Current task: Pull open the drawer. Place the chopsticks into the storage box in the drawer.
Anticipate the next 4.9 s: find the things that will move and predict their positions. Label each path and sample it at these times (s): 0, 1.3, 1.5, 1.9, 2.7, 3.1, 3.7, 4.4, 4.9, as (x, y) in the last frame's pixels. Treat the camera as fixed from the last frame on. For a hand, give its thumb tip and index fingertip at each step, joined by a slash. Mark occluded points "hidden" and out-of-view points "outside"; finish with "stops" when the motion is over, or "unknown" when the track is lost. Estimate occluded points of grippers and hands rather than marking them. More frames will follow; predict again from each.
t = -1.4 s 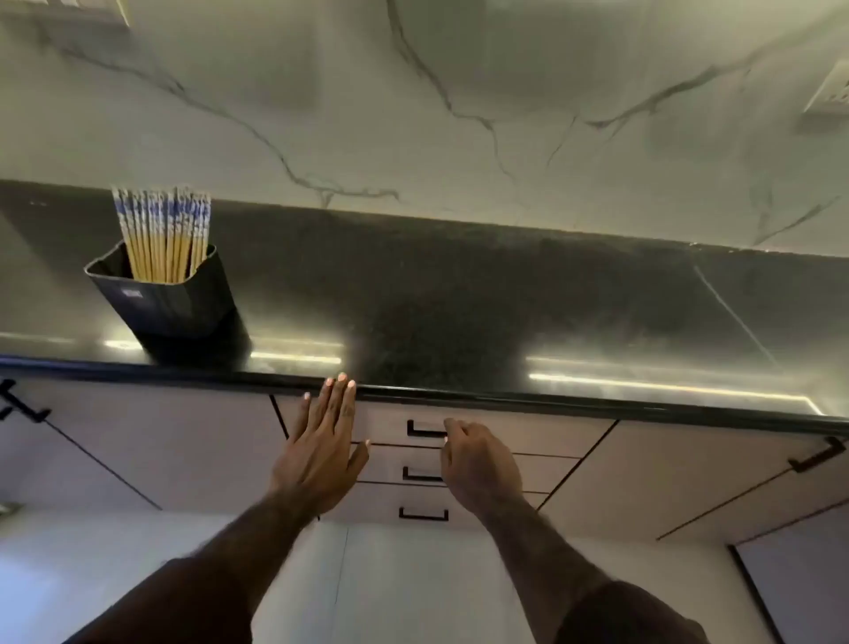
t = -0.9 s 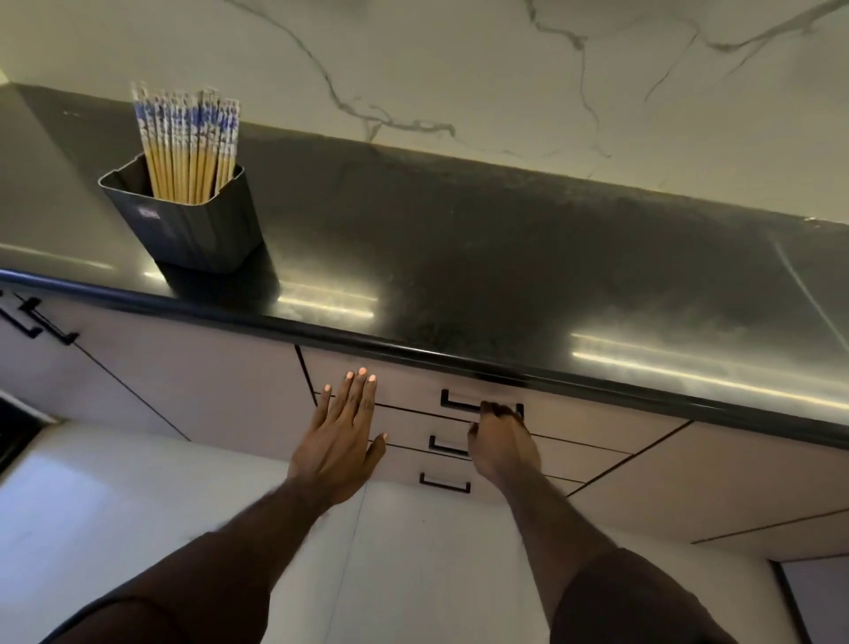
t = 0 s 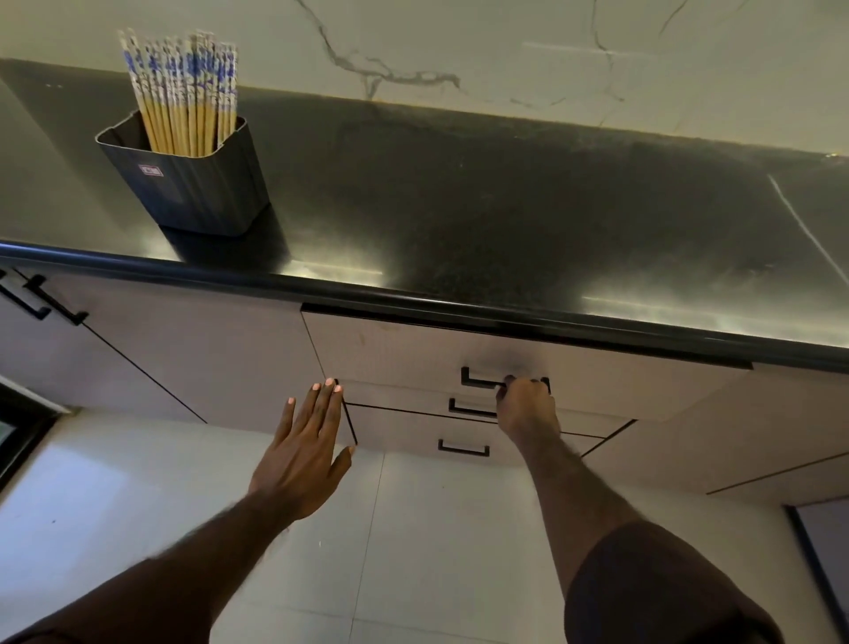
wide drawer with black handle: (504, 370) (506, 472) (504, 500) (505, 526) (534, 545) stops
bunch of blue-patterned wooden chopsticks: (149, 113) (149, 113) (149, 113) (149, 113) (149, 113) (149, 113) (149, 113) (141, 105) (133, 96)
left hand: (353, 444)/(333, 387) outside/(308, 619) outside outside outside outside (10, 70)/outside (152, 75)/(151, 71) (155, 75)/(155, 65)
right hand: (502, 392)/(506, 392) outside/(510, 627) outside outside outside/(202, 642) outside (36, 48)/(65, 47) (128, 80)/(136, 75) (131, 86)/(137, 72)

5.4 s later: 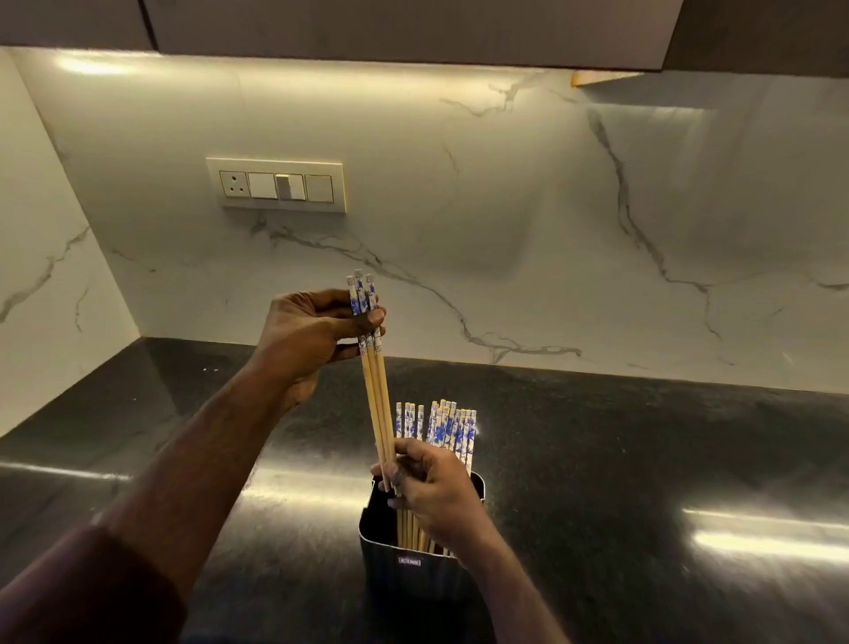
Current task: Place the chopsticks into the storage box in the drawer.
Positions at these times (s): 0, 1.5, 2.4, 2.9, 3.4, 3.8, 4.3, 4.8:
bunch of blue-patterned wooden chopsticks: (375, 382) outside outside outside outside stops
left hand: (380, 321)/(377, 302) outside outside outside outside (618, 563)/(612, 517) (403, 427)/(390, 393) (409, 438)/(407, 422)
right hand: (392, 466)/(380, 449) outside outside outside outside (648, 596)/(643, 576) (407, 479)/(407, 458) (397, 485)/(404, 453)

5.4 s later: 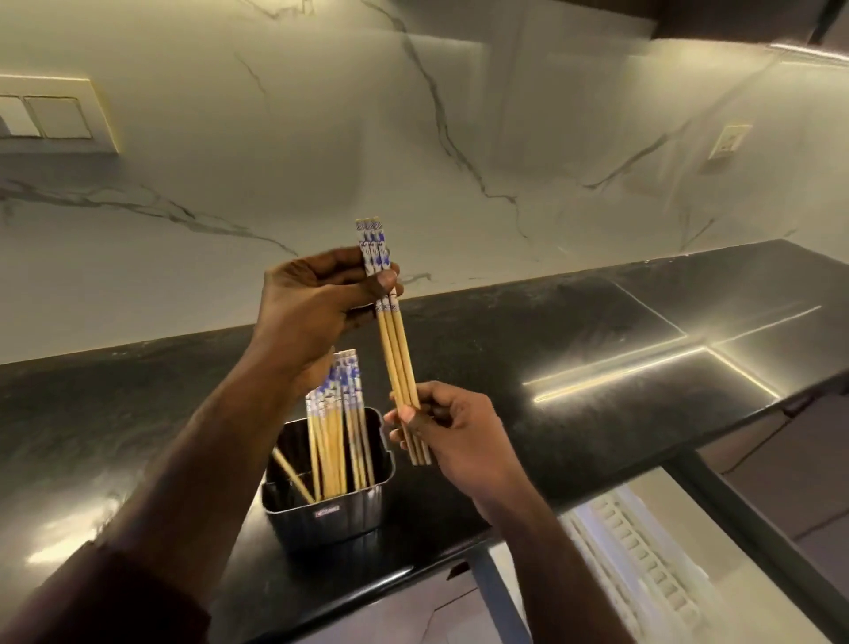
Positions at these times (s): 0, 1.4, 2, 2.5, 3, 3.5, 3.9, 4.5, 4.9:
bunch of blue-patterned wooden chopsticks: (393, 343) (614, 571) (578, 587) (584, 583) stops
left hand: (390, 281)/(386, 254) (598, 544)/(588, 542) (564, 584)/(568, 539) (602, 568)/(593, 548) (675, 434)/(663, 408) (395, 393)/(393, 362) (261, 413)/(236, 374) (306, 407)/(309, 383) (305, 402)/(307, 385)
right hand: (403, 411)/(391, 397) (645, 612)/(646, 620) (611, 614)/(613, 598) (641, 583)/(636, 568) (710, 449)/(697, 430) (411, 410)/(410, 390) (318, 440)/(314, 418) (310, 447)/(315, 413) (304, 455)/(309, 422)

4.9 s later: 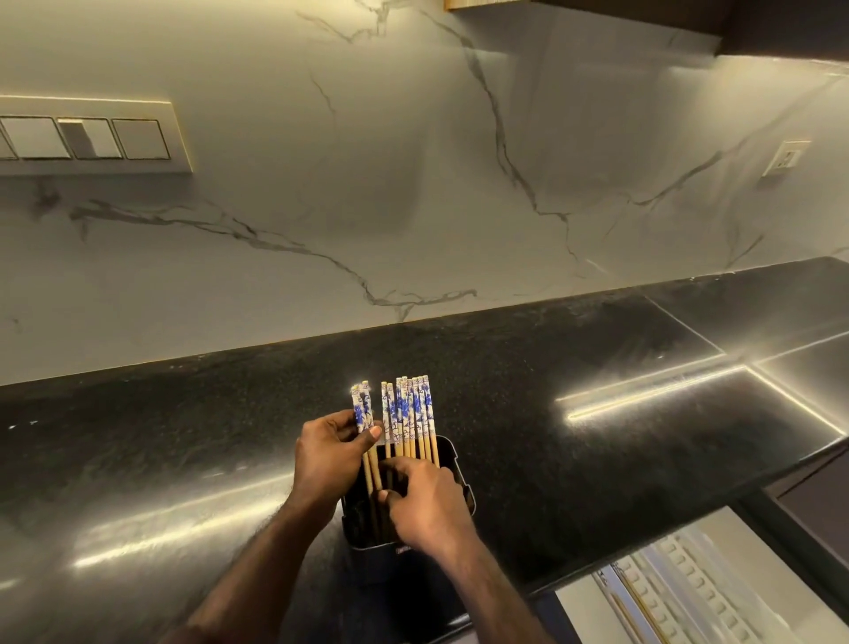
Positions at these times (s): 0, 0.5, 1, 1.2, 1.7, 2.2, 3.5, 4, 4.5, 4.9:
bunch of blue-patterned wooden chopsticks: (370, 458) (378, 388) (529, 410) (622, 468) outside (719, 637) (655, 628) (663, 629) stops
left hand: (378, 430)/(380, 413) (367, 344)/(370, 318) (531, 351)/(532, 326) (637, 416)/(627, 393) (774, 613)/(770, 608) (701, 604)/(675, 593) (636, 610)/(631, 560) (748, 572)/(729, 539) (629, 486)/(609, 441) (416, 407)/(407, 372)
right hand: (380, 487)/(381, 451) (398, 447)/(384, 434) (546, 501)/(531, 500) (638, 563)/(623, 561) outside outside outside/(686, 630) (797, 591)/(794, 575) (683, 478)/(680, 459) (427, 426)/(426, 412)

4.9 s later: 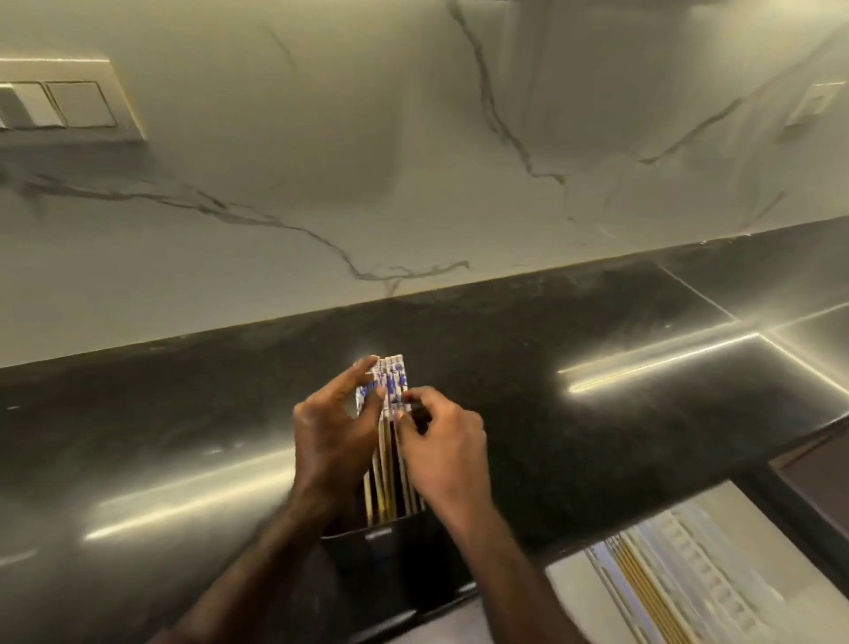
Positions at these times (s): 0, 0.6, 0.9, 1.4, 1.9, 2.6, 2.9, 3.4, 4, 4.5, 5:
bunch of blue-patterned wooden chopsticks: (375, 451) (364, 439) (370, 437) (357, 417) (401, 368) outside outside outside (747, 591) (697, 585) (710, 594)
left hand: (384, 390)/(375, 353) (373, 401)/(370, 369) (380, 404)/(378, 379) (363, 373)/(360, 348) (405, 290)/(406, 252) outside outside outside (729, 558)/(691, 525) (702, 579)/(681, 551) (712, 579)/(696, 568)
right hand: (396, 410)/(396, 395) (365, 430)/(367, 410) (369, 431)/(370, 404) (356, 429)/(357, 414) (404, 429)/(394, 416) outside outside outside (776, 633)/(779, 635) (719, 604)/(717, 599) (741, 614)/(731, 597)

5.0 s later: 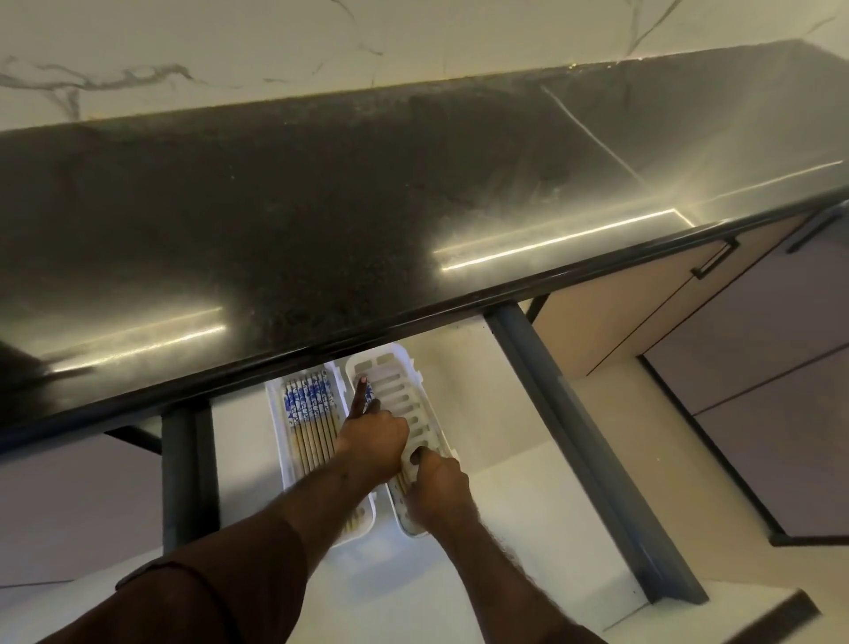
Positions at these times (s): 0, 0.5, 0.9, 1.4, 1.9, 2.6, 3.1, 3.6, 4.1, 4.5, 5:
bunch of blue-patterned wooden chopsticks: (391, 458) (394, 503) (394, 503) hidden hidden hidden hidden hidden hidden hidden hidden
left hand: (400, 443)/(396, 433) (410, 446)/(410, 426) (296, 522)/(300, 435) unknown
right hand: (405, 477)/(415, 461) (408, 471)/(426, 436) (277, 596)/(344, 494) unknown

